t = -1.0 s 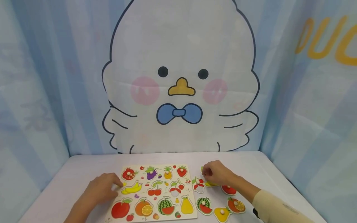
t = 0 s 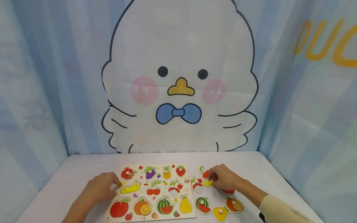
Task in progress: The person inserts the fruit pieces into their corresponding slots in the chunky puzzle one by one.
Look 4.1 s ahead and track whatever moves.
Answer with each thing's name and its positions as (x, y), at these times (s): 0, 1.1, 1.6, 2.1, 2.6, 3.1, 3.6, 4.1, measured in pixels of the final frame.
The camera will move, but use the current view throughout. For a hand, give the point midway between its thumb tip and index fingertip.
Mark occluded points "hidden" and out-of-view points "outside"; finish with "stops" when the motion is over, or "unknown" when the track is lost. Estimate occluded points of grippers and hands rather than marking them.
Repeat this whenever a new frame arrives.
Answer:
yellow banana puzzle piece: (211, 183) (201, 180) (190, 181) (178, 183) (165, 185) (150, 187) (136, 188) (130, 189)
right hand: (210, 181) (202, 178) (191, 178) (180, 179) (166, 182) (152, 184) (140, 185) (133, 186)

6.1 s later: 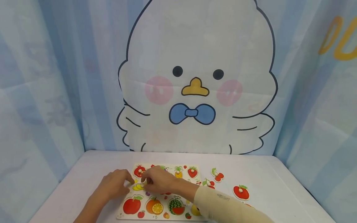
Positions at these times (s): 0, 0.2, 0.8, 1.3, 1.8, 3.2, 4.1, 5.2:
red cherry puzzle piece: (218, 175) (218, 175) (218, 175) (218, 175) (218, 175) (218, 177) (216, 178) (199, 179)
right hand: (145, 184) (149, 182) (167, 178) (187, 173) (205, 166) (215, 174) (214, 175) (199, 175)

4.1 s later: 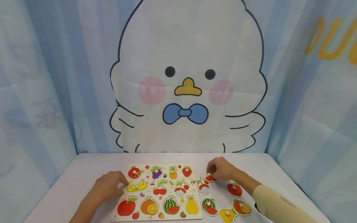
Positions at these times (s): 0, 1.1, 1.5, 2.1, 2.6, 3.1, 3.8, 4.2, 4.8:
red cherry puzzle piece: (210, 177) (194, 178) (182, 182) (165, 186) (160, 188) stops
right hand: (208, 174) (193, 174) (181, 179) (166, 183) (161, 185) (160, 186) (161, 184) (174, 181) (193, 181)

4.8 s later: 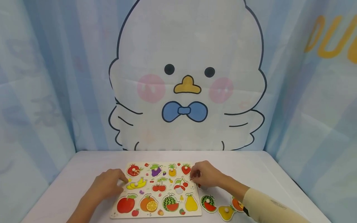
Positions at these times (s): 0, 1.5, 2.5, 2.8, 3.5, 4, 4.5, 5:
red and white lychee puzzle piece: (200, 185) (203, 183) (187, 186) (181, 186) stops
right hand: (192, 178) (203, 178) (188, 181) (183, 183) (180, 183) (180, 183) (181, 183) (188, 179)

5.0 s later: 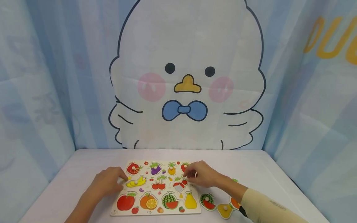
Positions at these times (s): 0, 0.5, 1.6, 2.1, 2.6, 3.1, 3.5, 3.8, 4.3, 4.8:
right hand: (187, 178) (201, 188) (225, 201) (234, 201) (236, 199) (236, 199) (237, 200) (235, 197) (232, 186) (230, 183)

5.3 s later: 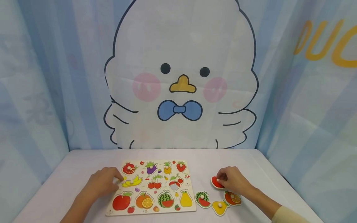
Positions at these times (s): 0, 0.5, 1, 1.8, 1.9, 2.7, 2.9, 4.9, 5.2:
red apple puzzle piece: (219, 182) (204, 185) (188, 189) (153, 197) (149, 198) (124, 201) stops
right hand: (218, 180) (203, 182) (188, 186) (154, 194) (150, 194) (125, 197) (122, 198) (166, 186) (182, 185)

